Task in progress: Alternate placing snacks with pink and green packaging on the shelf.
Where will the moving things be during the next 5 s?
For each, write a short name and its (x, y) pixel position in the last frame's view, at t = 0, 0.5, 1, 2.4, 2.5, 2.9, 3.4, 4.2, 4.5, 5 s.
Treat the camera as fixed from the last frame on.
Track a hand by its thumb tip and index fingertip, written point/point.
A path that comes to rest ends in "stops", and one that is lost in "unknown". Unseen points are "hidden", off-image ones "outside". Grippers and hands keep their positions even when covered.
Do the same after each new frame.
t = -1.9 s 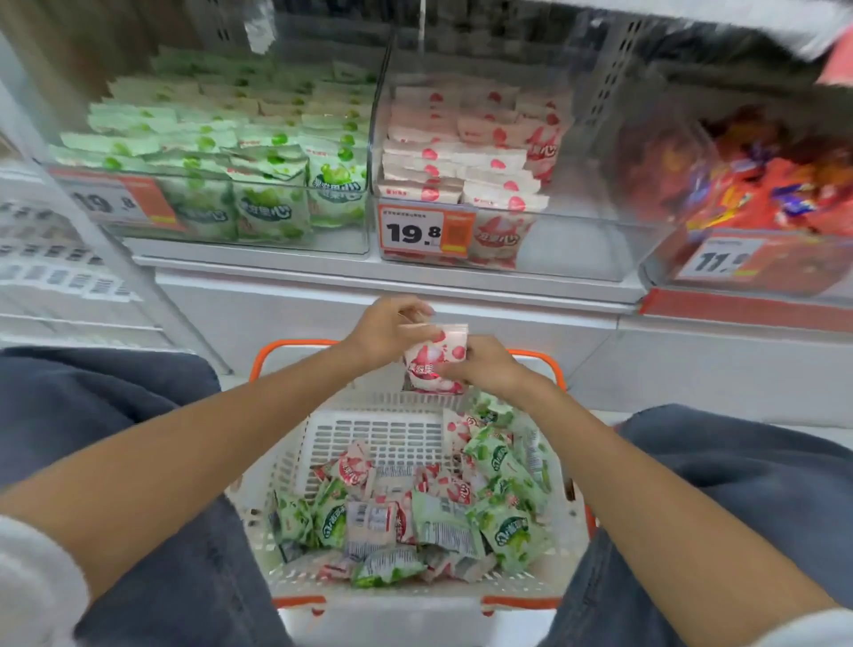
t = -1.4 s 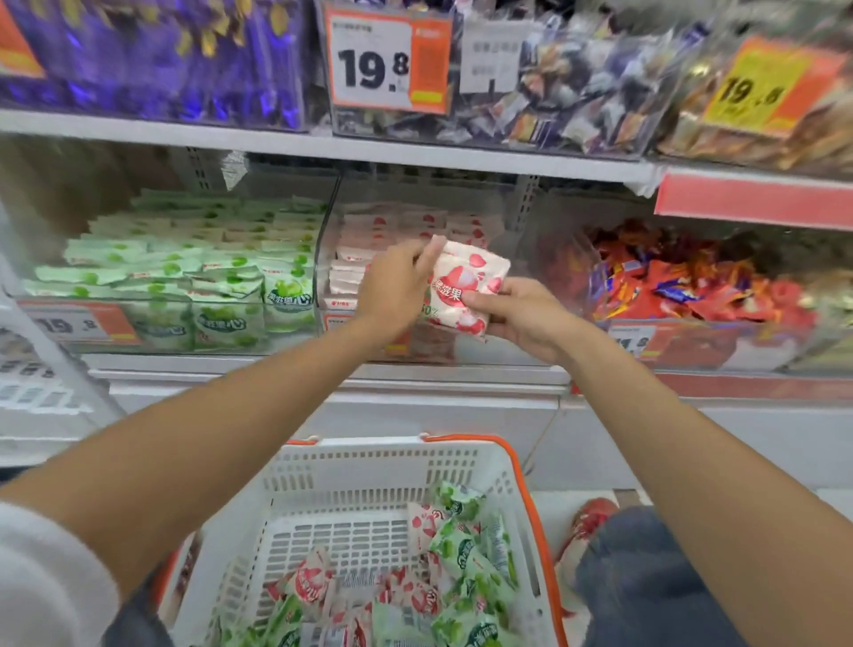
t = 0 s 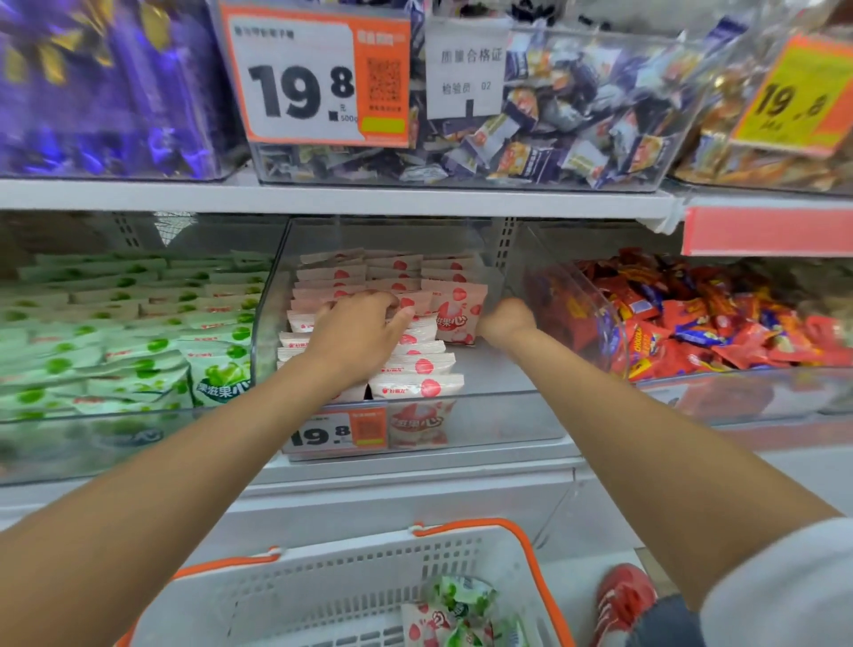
pink snack packet: outside outside outside (411, 605) (430, 572) (499, 376) (465, 328) (454, 325) (459, 330) (459, 330)
left hand: (412, 304)/(400, 321) (351, 560)/(342, 569) outside (413, 565)/(415, 557) (436, 488)/(437, 507) (486, 296)/(474, 360) (410, 307)/(389, 325) (405, 303)/(392, 322) (410, 302)/(402, 305) (343, 579)/(328, 610)
right hand: (477, 320)/(486, 321) (421, 541)/(413, 544) outside (441, 519)/(415, 563) (460, 481)/(433, 515) (498, 320)/(486, 354) (458, 312)/(469, 329) (454, 345)/(451, 330) (462, 328)/(475, 332) (419, 547)/(413, 550)

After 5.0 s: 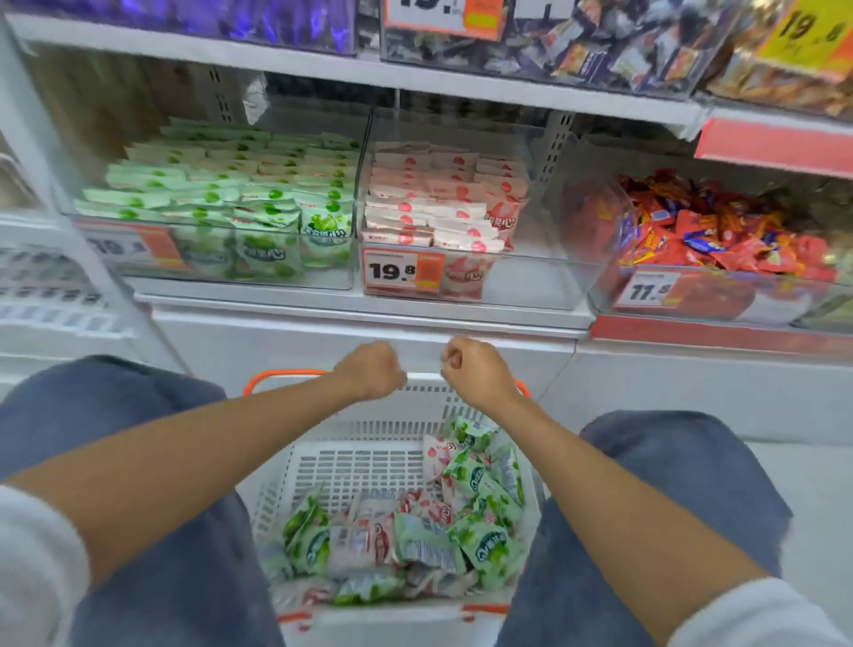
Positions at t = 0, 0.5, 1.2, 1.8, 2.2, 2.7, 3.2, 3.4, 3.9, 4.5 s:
pink snack packet: (426, 508) (427, 507) (412, 412) (474, 271) (541, 191) (504, 223) stops
left hand: (398, 376)/(388, 391) (336, 484)/(326, 496) (411, 405)/(410, 418) (466, 236)/(457, 276) (501, 161)/(482, 203) (474, 191)/(461, 206) (473, 189)/(461, 201) (475, 191)/(466, 197) (371, 419)/(364, 432) (347, 553)/(339, 542)
right hand: (452, 365)/(447, 368) (419, 500)/(422, 503) (424, 399)/(433, 409) (480, 277)/(475, 282) (541, 211)/(549, 206) (499, 242)/(507, 232) (497, 245)/(502, 231) (526, 231)/(535, 222) (443, 427)/(433, 432) (435, 483)/(435, 490)

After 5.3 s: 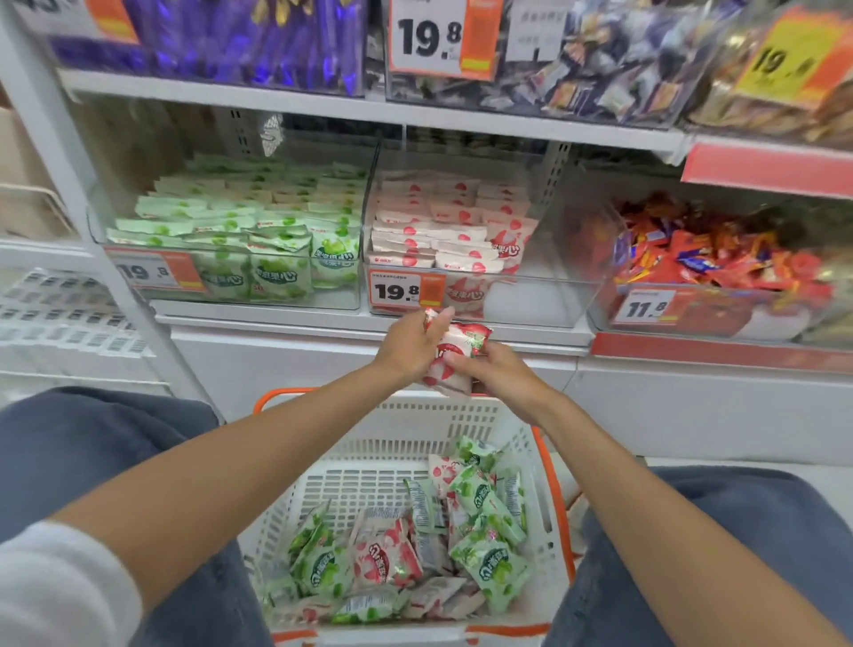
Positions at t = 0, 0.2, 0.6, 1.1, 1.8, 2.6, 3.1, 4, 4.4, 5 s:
pink snack packet: (453, 355) (483, 317) (493, 293) (500, 214) (510, 247) (504, 247) (503, 247) (512, 247) stops
pink snack packet: (385, 554) (385, 554) (385, 554) (385, 554) (385, 554) (385, 554) (385, 554) (385, 554) (385, 554) (418, 415)
left hand: (449, 307)/(437, 345) (465, 261)/(450, 305) (473, 238)/(445, 270) (433, 191)/(444, 224) (472, 231)/(471, 221) (472, 231)/(471, 214) (471, 231)/(470, 213) (395, 407)/(388, 419) (344, 529)/(344, 540) (407, 403)/(408, 423)
right hand: (445, 357)/(441, 356) (479, 306)/(470, 323) (487, 268)/(488, 270) (512, 244)/(511, 235) (503, 265)/(526, 255) (494, 277)/(498, 263) (500, 278)/(489, 258) (458, 386)/(453, 386) (395, 533)/(412, 541) (436, 425)/(438, 403)

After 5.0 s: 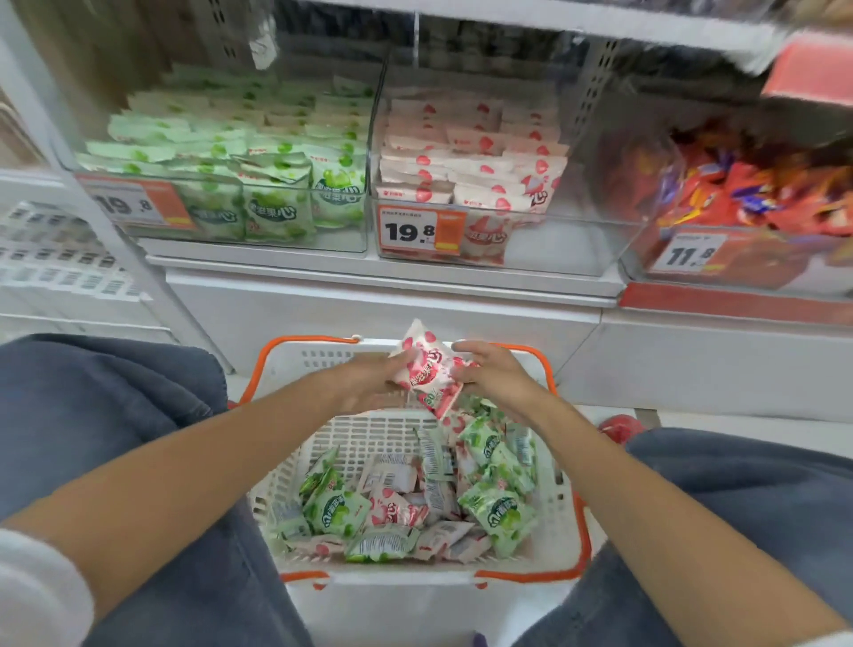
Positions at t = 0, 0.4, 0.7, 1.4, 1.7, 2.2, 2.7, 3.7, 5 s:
pink snack packet: (431, 367) (518, 237) (582, 152) (536, 197) (538, 190) (540, 201) (540, 201) hidden hidden
pink snack packet: (396, 511) (396, 511) (396, 511) (396, 511) (396, 511) (396, 511) (394, 507) (536, 224) (541, 212)
left hand: (418, 354)/(419, 375) (527, 219)/(510, 200) (503, 179)/(482, 176) (494, 179)/(488, 161) (491, 166)/(490, 172) (355, 445)/(349, 449) (389, 497)/(382, 490) (542, 177)/(502, 208) (495, 173)/(478, 187)
right hand: (449, 377)/(451, 354) (529, 247)/(528, 234) (586, 163)/(597, 160) (519, 223)/(538, 208) (556, 181)/(565, 164) (437, 455)/(438, 463) (443, 459)/(442, 470) (519, 252)/(521, 232) (534, 222)/(560, 210)

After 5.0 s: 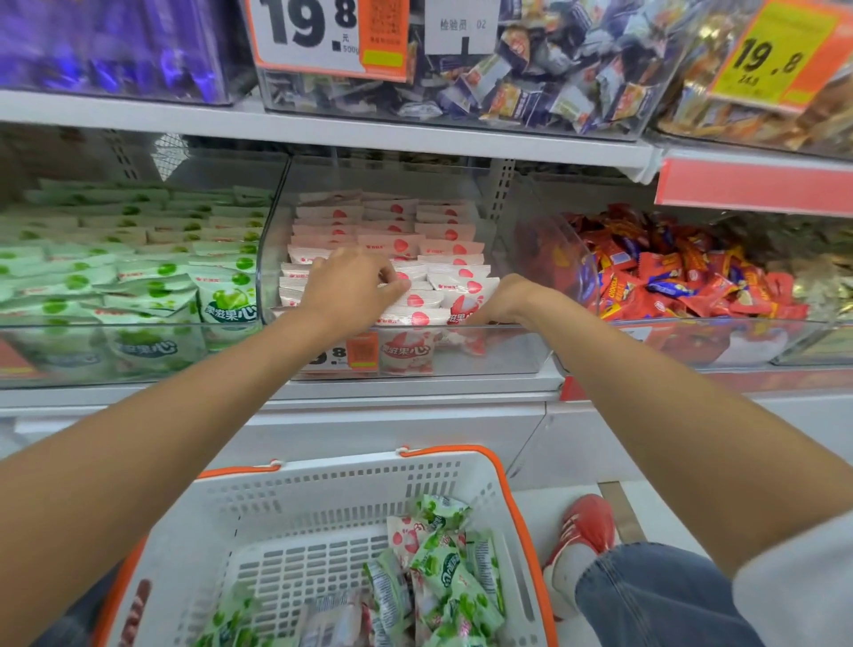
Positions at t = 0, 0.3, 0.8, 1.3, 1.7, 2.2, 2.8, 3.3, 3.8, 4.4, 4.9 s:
pink snack packet: outside outside outside outside outside outside (352, 492) (482, 270) (473, 321) (468, 331) (467, 329)
left hand: (410, 280)/(394, 294) (389, 275)/(368, 296) (374, 269)/(372, 292) (385, 266)/(392, 281) (300, 530)/(283, 558) outside (342, 437)/(327, 483) (425, 255)/(411, 288) (409, 295)/(398, 298) (439, 293)/(437, 300) (429, 291)/(434, 301)
right hand: (460, 323)/(486, 305) (455, 327)/(476, 307) (461, 340)/(466, 323) (468, 313)/(482, 286) (397, 521)/(397, 541) (360, 617)/(355, 616) (366, 491)/(369, 481) (477, 305)/(484, 282) (472, 333)/(479, 325) (462, 347)/(466, 331) (477, 340)/(482, 322)

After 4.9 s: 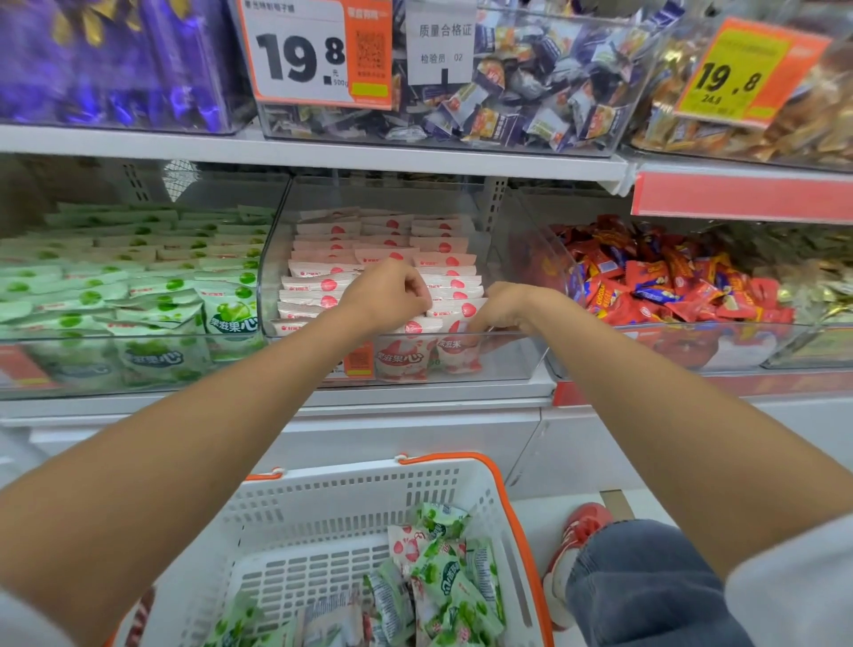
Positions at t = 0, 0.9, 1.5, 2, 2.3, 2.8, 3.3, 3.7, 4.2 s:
green snack packet: outside outside (324, 607) (245, 460) (161, 325) (184, 300) (234, 328) (246, 343) (254, 340)
left hand: (422, 301)/(427, 311) (265, 637)/outside (339, 586)/(335, 595) (245, 393)/(263, 447) (136, 294)/(165, 339) (163, 301)/(160, 310) (159, 298)/(147, 311) (158, 297)/(144, 310) (153, 296)/(142, 300)
right hand: (469, 348)/(474, 330) (385, 608)/(385, 622) (357, 614)/(343, 560) (267, 442)/(266, 436) (209, 324)/(240, 291) (213, 295)/(211, 270) (217, 331)/(228, 292) (234, 326)/(237, 316) (237, 298)/(237, 300)

